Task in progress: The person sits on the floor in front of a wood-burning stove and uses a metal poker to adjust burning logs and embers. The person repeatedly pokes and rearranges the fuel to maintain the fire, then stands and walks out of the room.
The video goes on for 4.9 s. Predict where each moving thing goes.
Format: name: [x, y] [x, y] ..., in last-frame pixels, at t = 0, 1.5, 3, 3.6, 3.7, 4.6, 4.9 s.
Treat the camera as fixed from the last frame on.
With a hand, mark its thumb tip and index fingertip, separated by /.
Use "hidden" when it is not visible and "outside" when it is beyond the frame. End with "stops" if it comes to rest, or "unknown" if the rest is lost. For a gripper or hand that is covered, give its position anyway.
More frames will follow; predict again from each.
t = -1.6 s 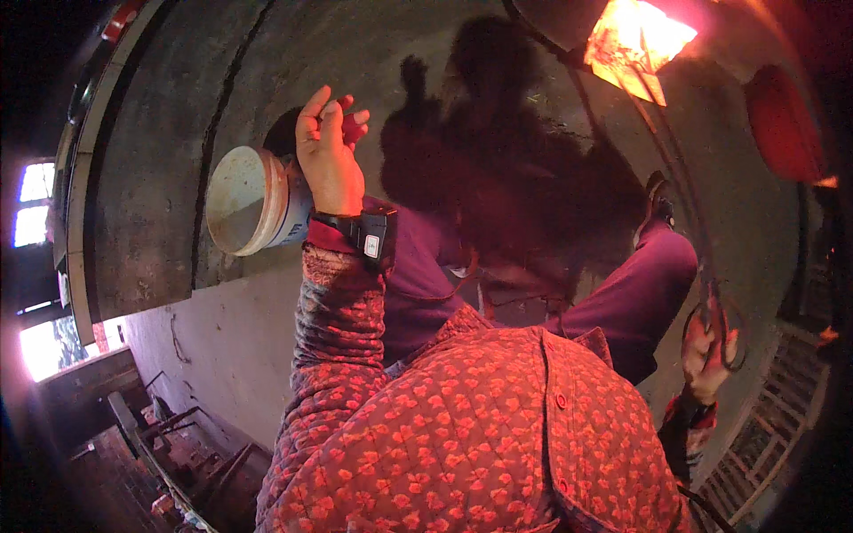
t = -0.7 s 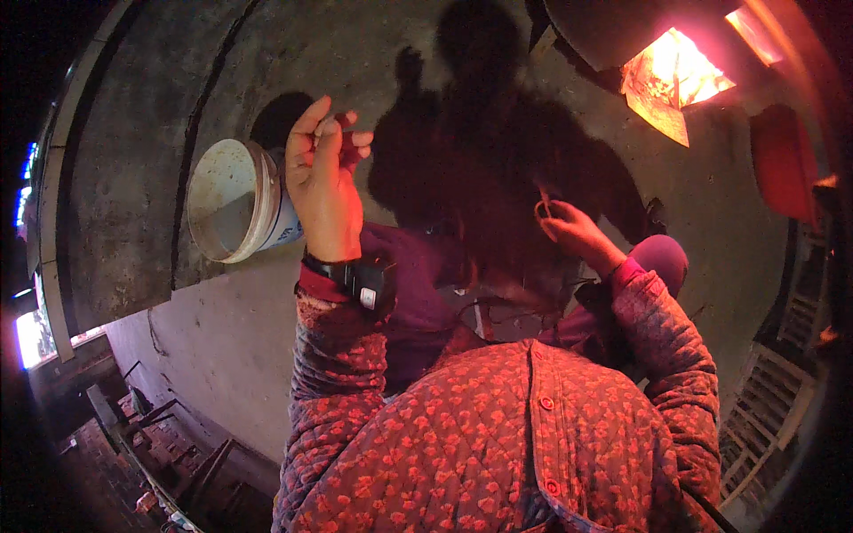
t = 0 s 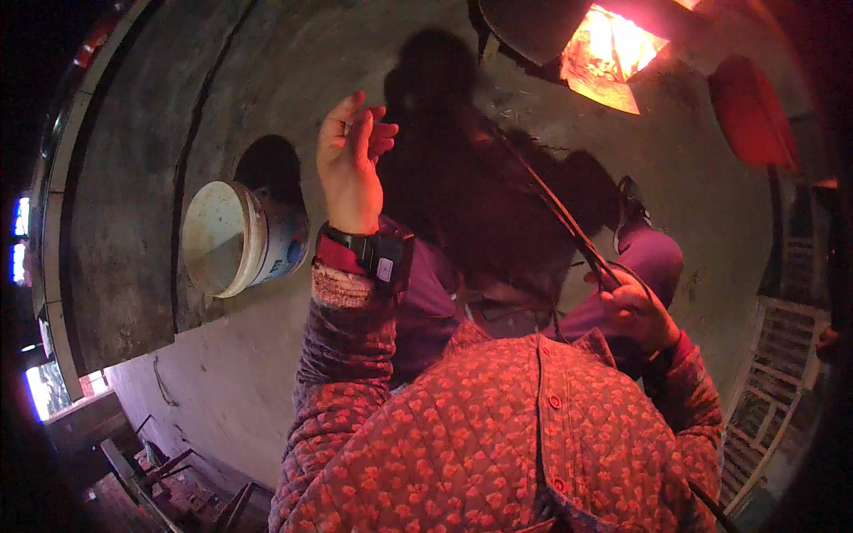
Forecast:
long metal fire tongs: [560, 213] [555, 224] [603, 256] [616, 270] [626, 289] [700, 208] [683, 200]
long split firewood log: hidden hidden [470, 96] [553, 148] [573, 145] [625, 121] [638, 103]
left hand: [363, 114]/[361, 97] [335, 123]/[328, 108] [443, 119]/[448, 115] [507, 207]/[527, 199] [527, 208]/[545, 200] [565, 142]/[561, 130] [570, 137]/[554, 121]
right hand: [615, 294]/[597, 279] [609, 289]/[591, 273] [667, 371]/[628, 325] [667, 439]/[644, 388] [659, 451]/[643, 397] [690, 332]/[692, 287] [698, 315]/[685, 279]

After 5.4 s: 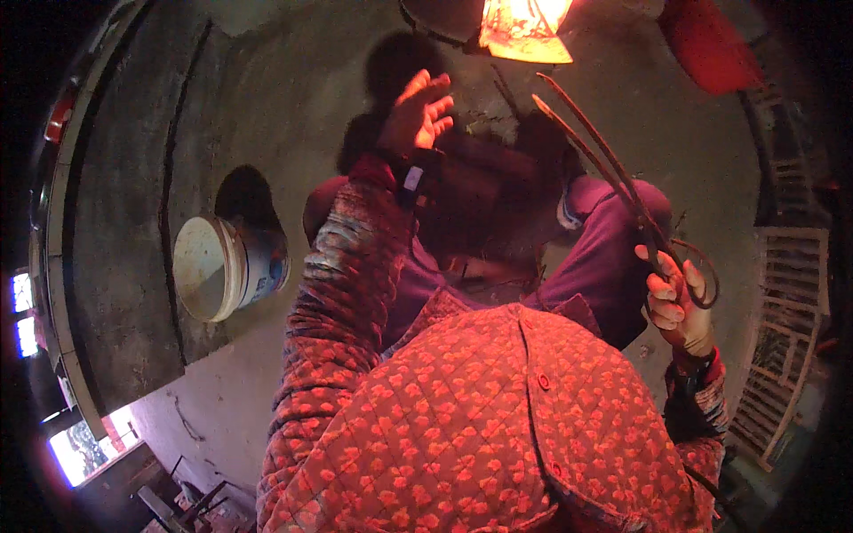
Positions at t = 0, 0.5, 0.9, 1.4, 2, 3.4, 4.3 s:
long metal fire tongs: [621, 180] [574, 182] [548, 148] [533, 151] [572, 209] [623, 224] [621, 185]
long split firewood log: [506, 94] [461, 138] [461, 138] [475, 136] [511, 135] [519, 83] [547, 44]
left hand: [436, 77]/[435, 71] [375, 64]/[386, 53] [342, 82]/[352, 68] [343, 91]/[351, 74] [392, 96]/[372, 76] [455, 159]/[451, 130] [541, 126]/[507, 87]
right hand: [688, 258]/[646, 249] [646, 192]/[598, 217] [614, 134]/[562, 169] [556, 144]/[536, 171] [632, 286]/[617, 278] [673, 369]/[648, 323] [669, 338]/[648, 286]

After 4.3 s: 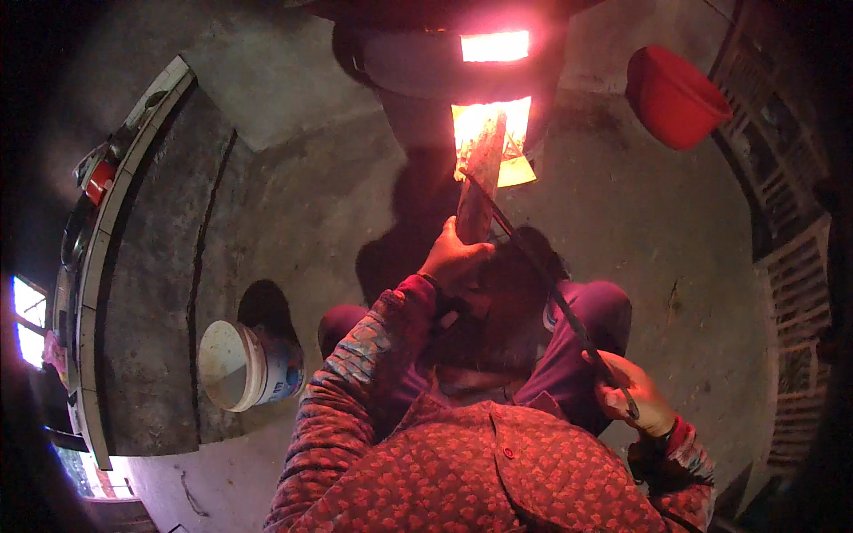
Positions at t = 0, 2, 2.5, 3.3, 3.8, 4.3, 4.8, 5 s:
long metal fire tongs: [546, 280] [531, 202] [569, 256] [569, 293] [536, 280] [553, 294] [548, 277] [546, 246]
long split firewood log: [481, 180] [482, 169] [482, 169] [483, 170] [491, 165] [489, 165] [484, 155] [485, 129]
left hand: [490, 247]/[466, 218] [447, 243]/[437, 218] [440, 242]/[431, 220] [449, 239]/[443, 221] stops
right hand: [609, 393]/[592, 356] [564, 258]/[554, 246] [641, 328]/[600, 320] [623, 394]/[614, 368] [571, 366]/[566, 343] [596, 385]/[585, 364] [586, 368]/[577, 341] [581, 349]/[572, 317]

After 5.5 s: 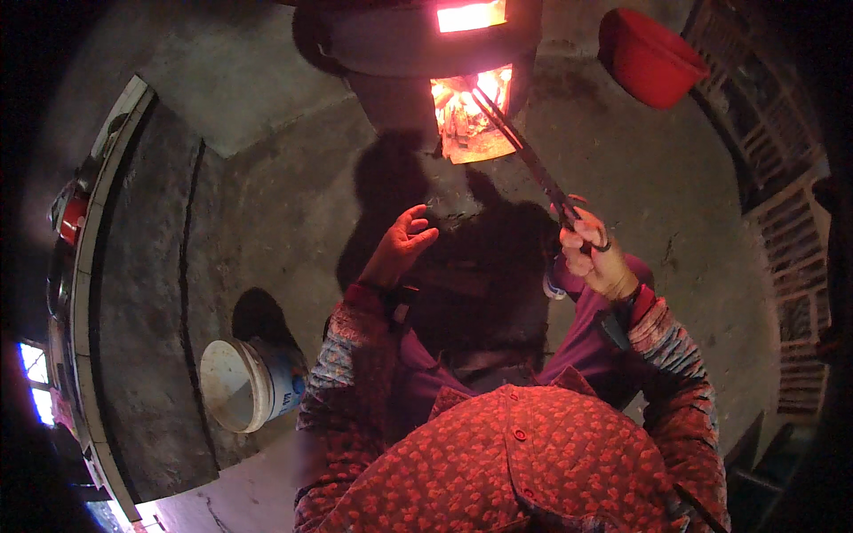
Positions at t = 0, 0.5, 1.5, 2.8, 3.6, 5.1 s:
long metal fire tongs: [530, 160] [527, 121] [532, 136] [501, 290] [505, 302] [561, 230]
short squared wood block: [453, 280] [453, 280] [453, 280] [453, 280] [442, 277] [474, 151]
left hand: [434, 231]/[422, 208] [422, 240]/[411, 213] [418, 237]/[405, 212] [343, 225]/[335, 209] [350, 228]/[339, 208] [377, 223]/[362, 205]
right hand: [581, 220]/[560, 208] [545, 155]/[540, 157] [564, 166]/[556, 178] [554, 327]/[544, 290] [546, 330]/[536, 303] [623, 305]/[608, 278]

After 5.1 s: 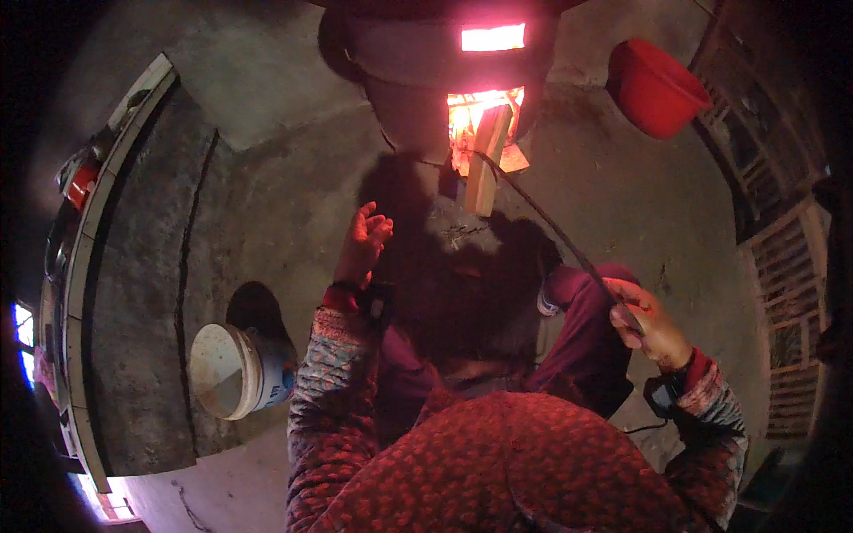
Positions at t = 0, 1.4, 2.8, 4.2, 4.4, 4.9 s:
long metal fire tongs: [560, 237] [509, 143] [519, 139] [531, 134] [502, 128] [514, 130]
short squared wood block: [486, 160] [466, 115] hidden hidden hidden hidden
left hand: [388, 222]/[374, 205] [390, 238]/[373, 212] [393, 236]/[379, 211] [406, 236]/[392, 206] [398, 240]/[384, 212] [411, 234]/[397, 203]
right hand: [615, 309]/[602, 285] [517, 181]/[515, 173] [521, 180]/[529, 159] [549, 144]/[547, 149] [519, 136]/[519, 143] [530, 149]/[527, 150]

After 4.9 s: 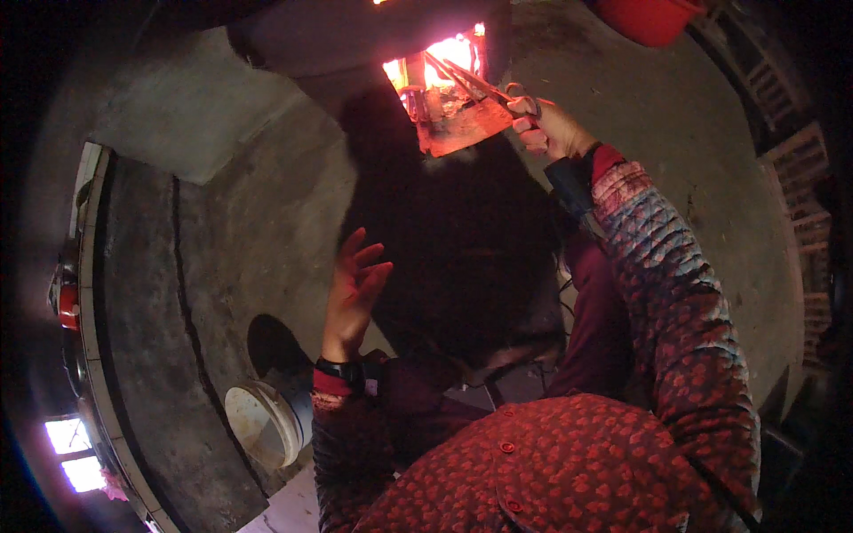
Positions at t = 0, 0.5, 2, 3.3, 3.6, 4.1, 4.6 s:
long metal fire tongs: [480, 85] [472, 75] [492, 99] hidden [642, 188] [548, 359] [546, 366]
left hand: [385, 269]/[359, 230] [381, 272]/[359, 236] [367, 258]/[344, 230] [348, 255]/[335, 229] [325, 277]/[312, 244] [312, 299]/[298, 264] [309, 302]/[296, 266]
right hand: [508, 104]/[504, 105] [495, 79]/[494, 87] [537, 144]/[524, 132] [588, 165]/[573, 135] [737, 245]/[706, 224] [618, 317]/[593, 352] [604, 322]/[588, 367]

